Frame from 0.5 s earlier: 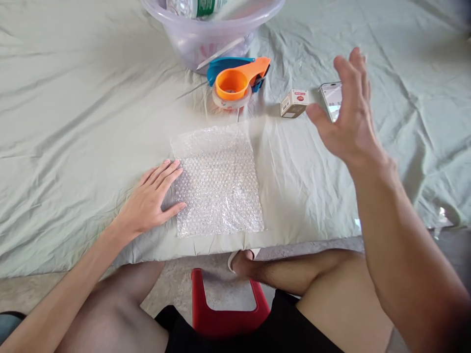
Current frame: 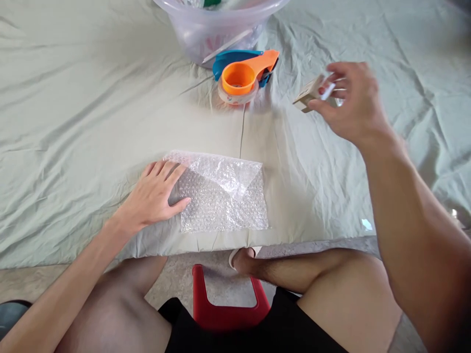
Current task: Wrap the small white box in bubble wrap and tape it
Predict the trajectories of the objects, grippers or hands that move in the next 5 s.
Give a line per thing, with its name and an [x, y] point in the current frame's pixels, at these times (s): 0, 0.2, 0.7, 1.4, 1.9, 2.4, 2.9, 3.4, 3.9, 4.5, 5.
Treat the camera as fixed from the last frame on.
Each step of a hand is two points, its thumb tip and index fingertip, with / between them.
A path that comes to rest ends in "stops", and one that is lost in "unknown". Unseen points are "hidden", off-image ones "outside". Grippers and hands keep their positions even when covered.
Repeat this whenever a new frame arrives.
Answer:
small white box with red label: [314, 93] [333, 129] [228, 170] [223, 175] stops
clear bubble wrap sheet: [221, 192] [222, 192] [219, 189] [217, 190] [218, 192] [218, 191] [218, 189] [220, 178] [226, 175] [226, 177] [233, 177]
left hand: [189, 194]/[190, 163] [196, 188]/[190, 164] [200, 189]/[195, 154] [198, 187]/[194, 153] [198, 188]/[192, 151] [198, 189]/[192, 153] [196, 188]/[193, 162] [189, 191]/[172, 149] [198, 178]/[194, 176] [195, 175]/[190, 188] [214, 171]/[208, 181]
right hand: [301, 108]/[322, 71] [337, 125]/[309, 112] [223, 179]/[219, 155] [215, 187]/[214, 150] [211, 190]/[213, 150] [216, 189]/[215, 150] [223, 188]/[216, 152] [228, 188]/[233, 151] [228, 193]/[234, 157] [245, 174]/[249, 147] [247, 171]/[255, 151]

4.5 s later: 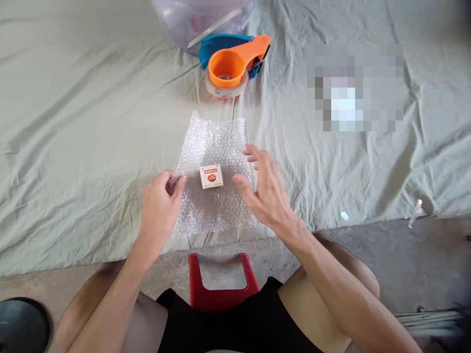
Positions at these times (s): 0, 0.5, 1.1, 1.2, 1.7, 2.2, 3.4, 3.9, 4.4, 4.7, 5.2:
clear bubble wrap sheet: [215, 176] [222, 176] [217, 175] [216, 175] [213, 173] [215, 175] [215, 178] [215, 183] [217, 197] [220, 200] [220, 202]
left hand: [184, 177]/[178, 189] [202, 173]/[196, 183] [207, 174]/[206, 181] [207, 175]/[206, 180] [205, 178]/[215, 182] [210, 183]/[210, 167] [210, 170]/[202, 157] [215, 170]/[213, 154] [210, 175]/[218, 175] [201, 186]/[220, 184] [197, 197]/[223, 178]
right hand: [233, 174]/[237, 146] [236, 171]/[244, 149] [233, 175]/[221, 172] [225, 182]/[216, 178] [217, 185]/[211, 172] [221, 182]/[208, 175] [218, 172]/[233, 145] [215, 174]/[219, 144] [225, 176]/[214, 166] [230, 177]/[214, 174] [241, 189]/[218, 177]

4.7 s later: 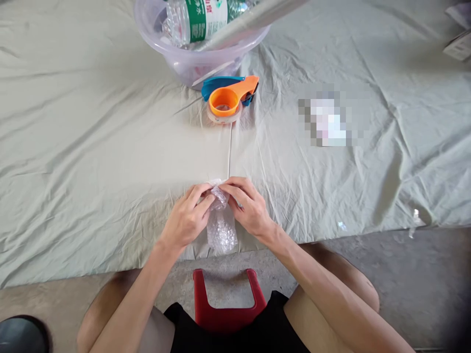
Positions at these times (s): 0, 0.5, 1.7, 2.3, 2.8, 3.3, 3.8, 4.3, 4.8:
clear bubble wrap sheet: [221, 212] [221, 214] [218, 207] [213, 192] [216, 190] [218, 188] [216, 191] stops
left hand: [204, 199]/[220, 197] [201, 209]/[223, 192] [213, 202]/[224, 197] [212, 188]/[201, 179] [208, 186]/[213, 188] [211, 186]/[216, 177] [221, 203]/[209, 172] [222, 204]/[210, 173] [211, 190]/[214, 182]
right hand: [229, 191]/[215, 188] [239, 201]/[218, 191] [222, 202]/[218, 198] [228, 196]/[217, 196] [230, 199]/[213, 202] [224, 209]/[216, 192] [225, 201]/[213, 185] [226, 200]/[216, 191] [219, 205]/[213, 187]

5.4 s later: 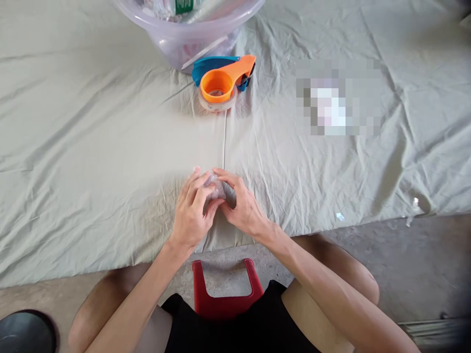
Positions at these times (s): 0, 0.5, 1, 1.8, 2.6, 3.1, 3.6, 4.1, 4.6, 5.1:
clear bubble wrap sheet: [217, 188] [218, 192] [216, 188] [213, 184] [214, 183] [211, 182] [208, 183] [202, 180] stops
piece of clear tape: hidden hidden hidden [319, 239] [319, 233] [321, 229] [315, 202] [206, 159] [205, 169] [206, 171]
left hand: [216, 194]/[216, 189] [219, 197]/[218, 173] [210, 196]/[220, 173] [211, 195]/[211, 193] [213, 195]/[211, 195] [213, 193]/[211, 192] [214, 191]/[215, 183] [212, 195]/[223, 185] stops
right hand: [223, 197]/[213, 178] [225, 201]/[215, 168] [321, 246]/[320, 236] [310, 232]/[321, 238] [312, 230]/[318, 236] [316, 232]/[325, 240] [313, 203]/[329, 200] [212, 162]/[203, 161] [212, 167]/[204, 171] [204, 169]/[205, 173]

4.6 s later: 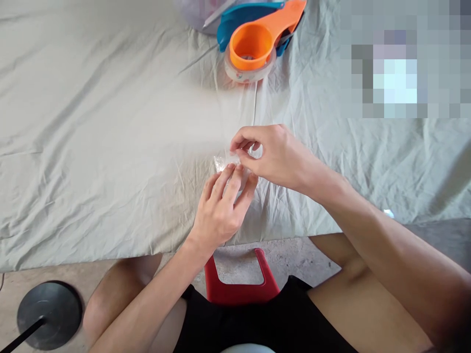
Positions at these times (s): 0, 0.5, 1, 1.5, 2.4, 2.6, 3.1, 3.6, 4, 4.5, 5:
clear bubble wrap sheet: [232, 165] [232, 166] [233, 166] [236, 170] [231, 171] [232, 169] [232, 168] [237, 171] [237, 172] [239, 175] [236, 176]
left hand: [240, 184]/[254, 174] [241, 185]/[256, 175] [242, 184]/[256, 174] [245, 185]/[255, 171] [239, 182]/[251, 182] [240, 182]/[246, 185] [244, 181]/[247, 180] [242, 181]/[244, 190] [238, 182]/[244, 186] [241, 184]/[240, 187] [240, 185]/[239, 187]
right hand: [241, 153]/[232, 157] [231, 154]/[233, 160] [231, 149]/[235, 154] [235, 159]/[232, 168] [243, 170]/[224, 173] [244, 177]/[221, 169] [258, 195]/[228, 161] [235, 164]/[227, 165] [237, 162]/[227, 156] [243, 169]/[237, 139] [251, 186]/[241, 153]

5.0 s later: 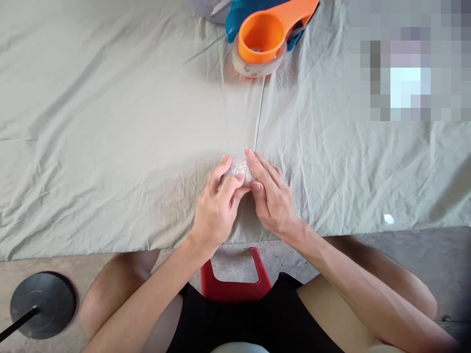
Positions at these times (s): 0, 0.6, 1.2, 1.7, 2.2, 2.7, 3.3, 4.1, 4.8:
clear bubble wrap sheet: [239, 174] [242, 172] [247, 176] [245, 174] [243, 176] [247, 183] [257, 193] [256, 197] [254, 199]
left hand: [242, 183]/[241, 185] [241, 189]/[234, 156] [248, 194]/[229, 149] [238, 185]/[234, 147] [230, 188]/[242, 157] [237, 188]/[247, 156] [232, 192]/[261, 168] [230, 194]/[254, 188] [231, 200]/[250, 203]
right hand: [254, 185]/[246, 150] [241, 194]/[256, 148] [243, 203]/[274, 143] [247, 195]/[276, 143] [244, 189]/[251, 159] [251, 197]/[250, 173] [255, 185]/[252, 182] [254, 193]/[254, 193] [256, 195]/[243, 175]

